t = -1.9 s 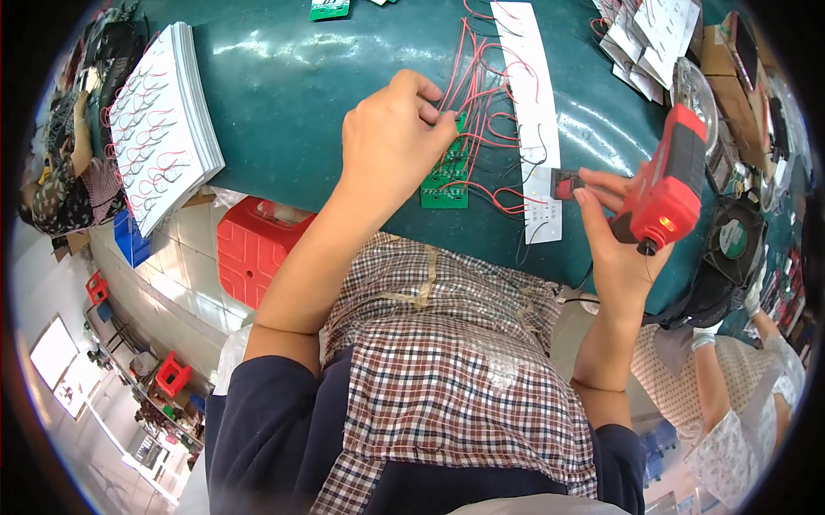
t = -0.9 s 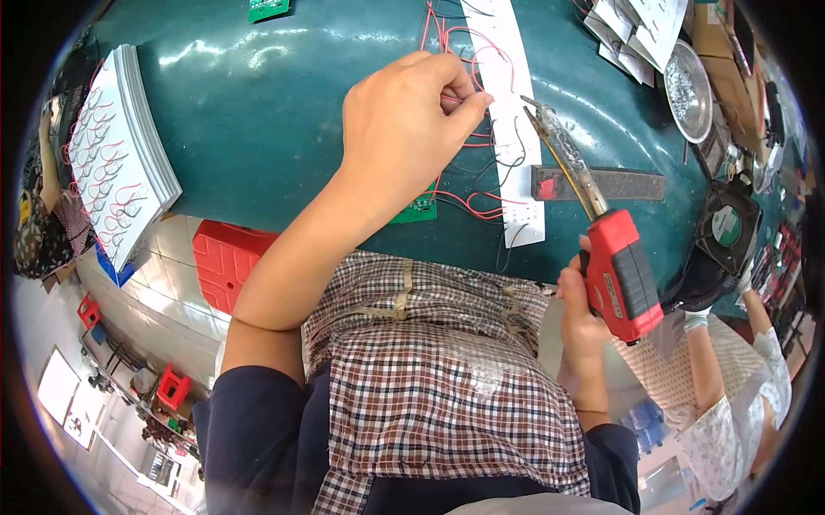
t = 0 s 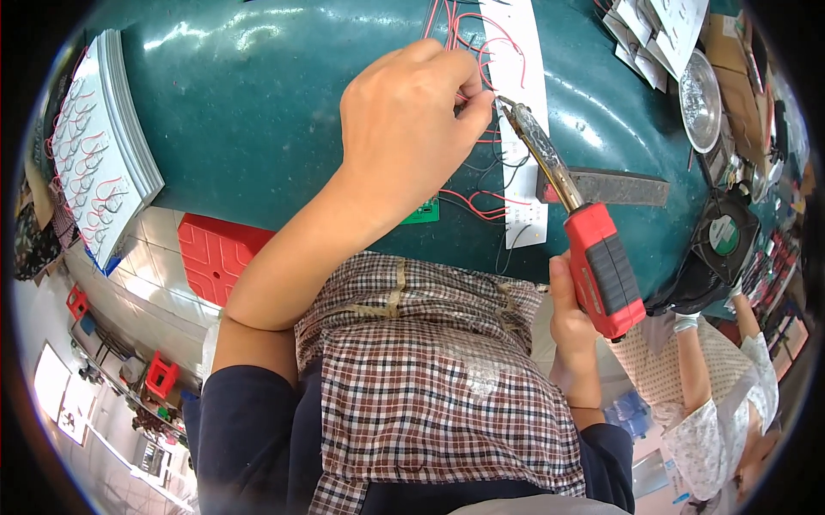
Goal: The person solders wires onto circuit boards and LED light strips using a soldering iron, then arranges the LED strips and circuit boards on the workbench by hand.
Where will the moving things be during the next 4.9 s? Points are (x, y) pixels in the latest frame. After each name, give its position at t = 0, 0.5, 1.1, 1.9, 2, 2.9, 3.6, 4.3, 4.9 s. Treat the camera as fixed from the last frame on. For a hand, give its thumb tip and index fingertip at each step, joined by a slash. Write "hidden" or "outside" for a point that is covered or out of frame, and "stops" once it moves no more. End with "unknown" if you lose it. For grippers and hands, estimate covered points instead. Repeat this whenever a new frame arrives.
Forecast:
red soldering gun: (599, 261) (615, 272) (661, 290) (613, 290) (601, 287) (614, 287) (673, 276) outside (610, 43)
white LED strip with wires: (521, 126) (521, 126) (521, 126) (521, 126) (521, 126) (521, 126) (521, 126) (527, 104) (528, 110)
left hand: (480, 95)/(462, 95) (493, 101)/(475, 97) (488, 114)/(482, 114) (493, 122)/(491, 124) (493, 122)/(491, 124) (495, 120)/(492, 122) (409, 73)/(388, 74) (402, 22)/(403, 23) (482, 6)/(456, 6)
right hand: (544, 259)/(559, 254) (552, 269)/(570, 261) (548, 274)/(593, 180) (554, 284)/(570, 270) (551, 279)/(569, 271) (559, 279)/(573, 272) (610, 261)/(634, 232) (504, 26)/outside (530, 101)/(568, 18)

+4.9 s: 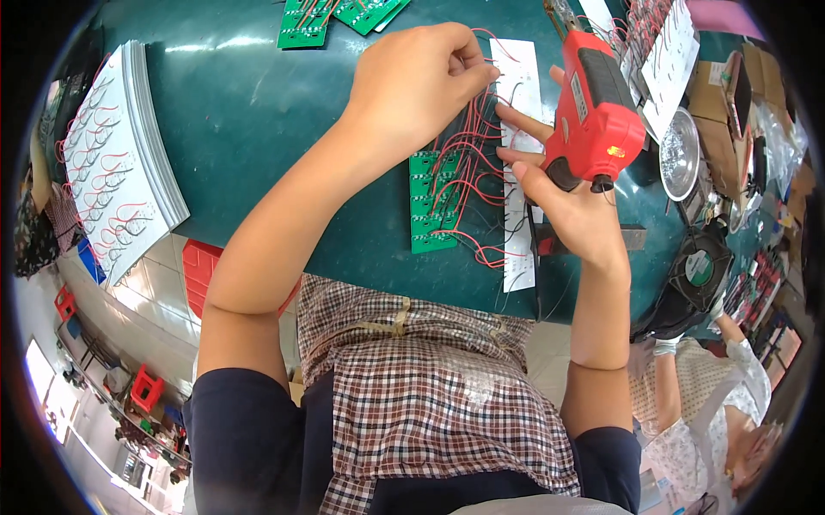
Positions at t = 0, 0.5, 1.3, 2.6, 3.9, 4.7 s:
red soldering gun: (594, 109) (676, 196) (623, 210) (629, 226) (597, 252) (528, 147)
green circuit board with red wires: (434, 201) (434, 201) (434, 201) (434, 201) (434, 201) (771, 317)
white LED strip with wires: (520, 165) (524, 168) (524, 168) (524, 168) (524, 168) (741, 335)
left hand: (488, 72)/(465, 69) (487, 75)/(468, 70) (482, 71)/(467, 69) (487, 78)/(475, 75) (430, 178)/(385, 160) unknown
right hand: (523, 161)/(561, 83) (586, 208)/(616, 153) (567, 221)/(576, 207) (574, 231)/(593, 211) (572, 251)/(604, 233) (522, 162)/(562, 150)

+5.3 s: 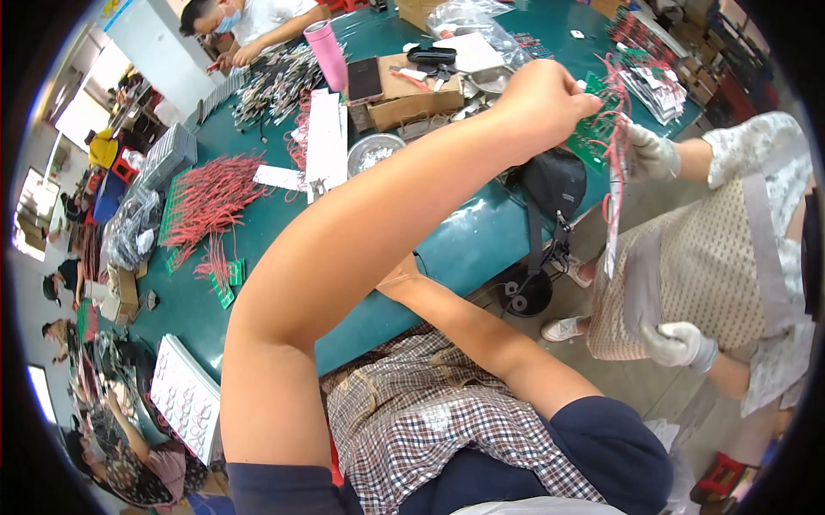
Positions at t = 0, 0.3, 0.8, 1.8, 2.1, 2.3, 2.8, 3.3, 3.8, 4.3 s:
red soldering gun: (375, 276) (362, 278) (412, 221) (426, 241) (428, 234) (459, 199) (427, 229) (448, 219) (466, 202) (404, 297)
dark flat metal bar with red end: (396, 265) (396, 265) (396, 265) (396, 265) (396, 265) (396, 265) (396, 265) (396, 265) (423, 242) (424, 243)
green circuit board with red wires: (596, 122) (618, 181) (618, 181) hidden hidden hidden hidden hidden hidden hidden
white LED strip with wires: (616, 180) (656, 209) (656, 209) hidden hidden hidden hidden hidden hidden hidden
white LED strip with wires: hidden hidden hidden hidden hidden hidden (326, 131) (287, 176) (326, 301) (321, 321)
white LED strip with wires: hidden hidden hidden hidden hidden hidden hidden (309, 167) (345, 289) (345, 300)
left hand: (600, 109)/(580, 116) (575, 101)/(562, 110) (279, 188)/(281, 193) (224, 390)/(194, 385) (244, 420)/(208, 405) (260, 347)/(233, 326) (351, 157)/(344, 171) (299, 206)/(301, 214) (368, 357)/(364, 359) (373, 358)/(370, 357)
right hand: (362, 255)/(360, 247) (369, 268)/(361, 245) (406, 244)/(412, 218) (428, 255)/(426, 232) (425, 251)/(429, 225) (448, 221)/(460, 197) (435, 249)/(432, 214) (455, 238)/(447, 209) (461, 229)/(460, 198) (396, 329)/(405, 294)

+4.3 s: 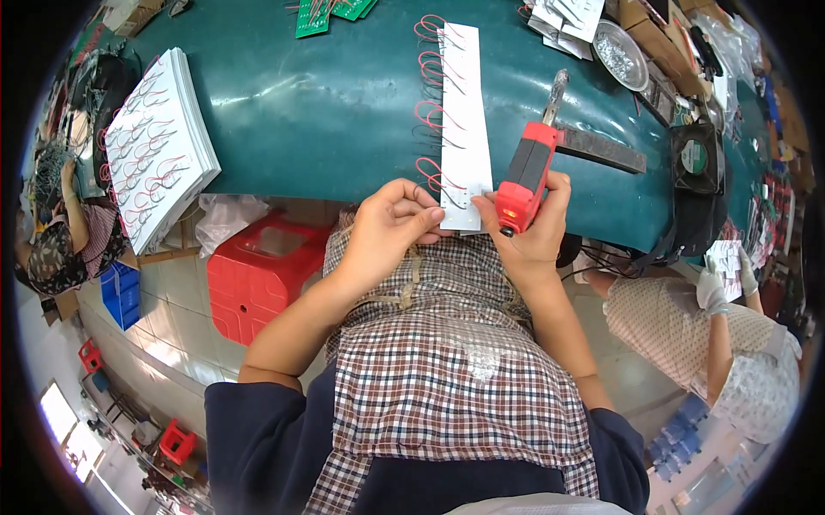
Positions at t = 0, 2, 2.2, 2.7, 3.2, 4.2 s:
red soldering gun: (526, 174) (616, 164) (621, 180) (653, 217) (652, 237) (567, 137)
dark flat metal bar with red end: (596, 148) (597, 171) (610, 185) (643, 175) stops
white LED strip with wires: (464, 126) (463, 81) (469, 121) stops
white LED strip with wires: (468, 126) (494, 114) stops
white LED strip with wires: hidden hidden outside outside (580, 17) (551, 92)
white LED strip with wires: hidden hidden hidden outside (550, 22) (551, 90)
left hand: (438, 209)/(429, 206) (473, 162)/(472, 107) (547, 42)/(538, 15) outside (513, 51)/(493, 25) (519, 179)/(529, 164)
right hand: (484, 197)/(533, 172) (609, 181)/(630, 156) (613, 198)/(635, 172) (633, 213)/(652, 200) (611, 220)/(650, 213) (536, 170)/(586, 149)

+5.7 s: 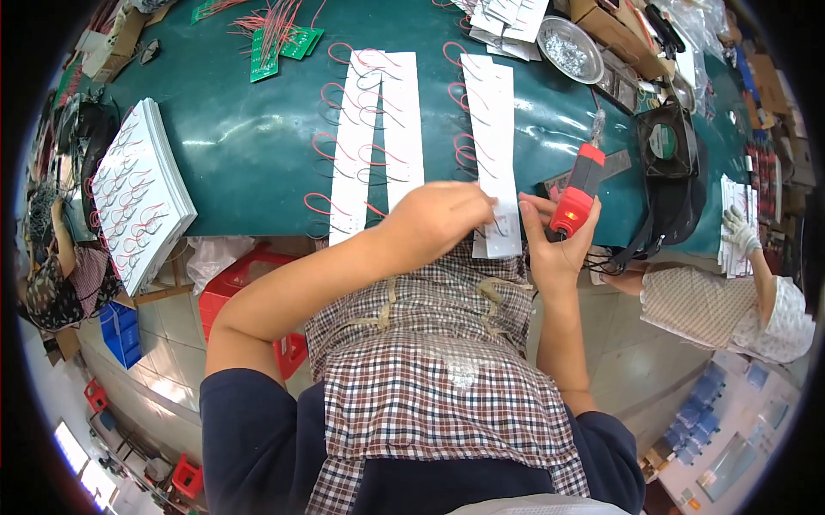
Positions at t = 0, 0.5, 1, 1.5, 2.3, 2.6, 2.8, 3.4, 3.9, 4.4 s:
red soldering gun: (577, 191) (617, 227) (604, 222) (504, 179) (578, 174) (570, 169) (569, 172) (563, 188) (563, 188) (623, 207)
white LED strip with wires: (355, 148) (355, 148) (355, 148) (355, 148) (336, 146) (347, 157) stops
white LED strip with wires: (404, 135) (404, 135) (399, 149) (385, 147) (383, 150) (398, 159) stops
white LED strip with wires: (490, 152) (506, 143) (441, 143) (424, 145) (421, 141) (427, 152) stops
white LED strip with wires: (504, 154) (532, 165) (525, 162) (472, 143) (463, 138) stops
white LED strip with wires: hidden hidden hidden hidden hidden hidden outside outside outside (501, 142)
left hand: (475, 223)/(483, 219) (497, 252)/(506, 243) (435, 212)/(465, 167) (428, 220)/(443, 161) (428, 211)/(447, 175) (440, 142)/(452, 108) (487, 39)/(491, 18) outside outside (500, 239)/(501, 232)
right hand: (521, 206)/(562, 191) (536, 223)/(574, 207) (539, 221)/(575, 205) (488, 207)/(523, 178) (553, 194)/(593, 167) (539, 192)/(589, 164) (539, 195)/(587, 167) (545, 210)/(584, 185) (543, 210)/(586, 186) (571, 213)/(612, 201)

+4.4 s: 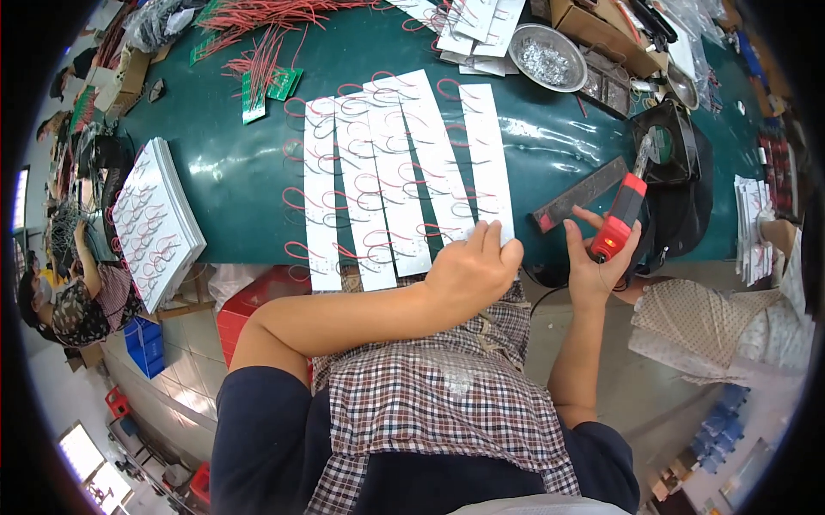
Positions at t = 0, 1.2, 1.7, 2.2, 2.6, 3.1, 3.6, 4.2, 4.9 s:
red soldering gun: (619, 216) (542, 225) (549, 228) (617, 259) (669, 288) (653, 264) (643, 251) (658, 238) (625, 187)
white LED strip with wires: (321, 193) (330, 180) (343, 168) (354, 161) (344, 146) (366, 181) stops
white LED strip with wires: (362, 191) (374, 174) (387, 169) (396, 165) (393, 165) (403, 168) stops
white LED strip with wires: (397, 178) (416, 165) (425, 156) (435, 154) stops
white LED strip with wires: (436, 161) (436, 161) (457, 158) (472, 155) stops
white LED strip with wires: (487, 161) (501, 151) (506, 149) stops
green circuit board with red wires: (254, 97) (254, 97) (254, 97) (254, 97) (254, 97) (279, 88) (263, 79) (334, 53) (346, 53)
left hand: (493, 255)/(493, 249) (436, 240)/(433, 182) (453, 233)/(444, 177) (455, 224)/(443, 163) (431, 187)/(405, 131) (293, 99)/(274, 98) (275, 85)/(269, 82) (338, 62)/(338, 53) (357, 71)/(351, 67)
right hand: (565, 225)/(608, 211) (528, 242)/(551, 218) (533, 243)/(554, 220) (558, 270)/(581, 238) (618, 302)/(640, 255) (589, 287)/(618, 229) (579, 274)/(607, 224) (599, 264)/(622, 207) (558, 221)/(590, 174)

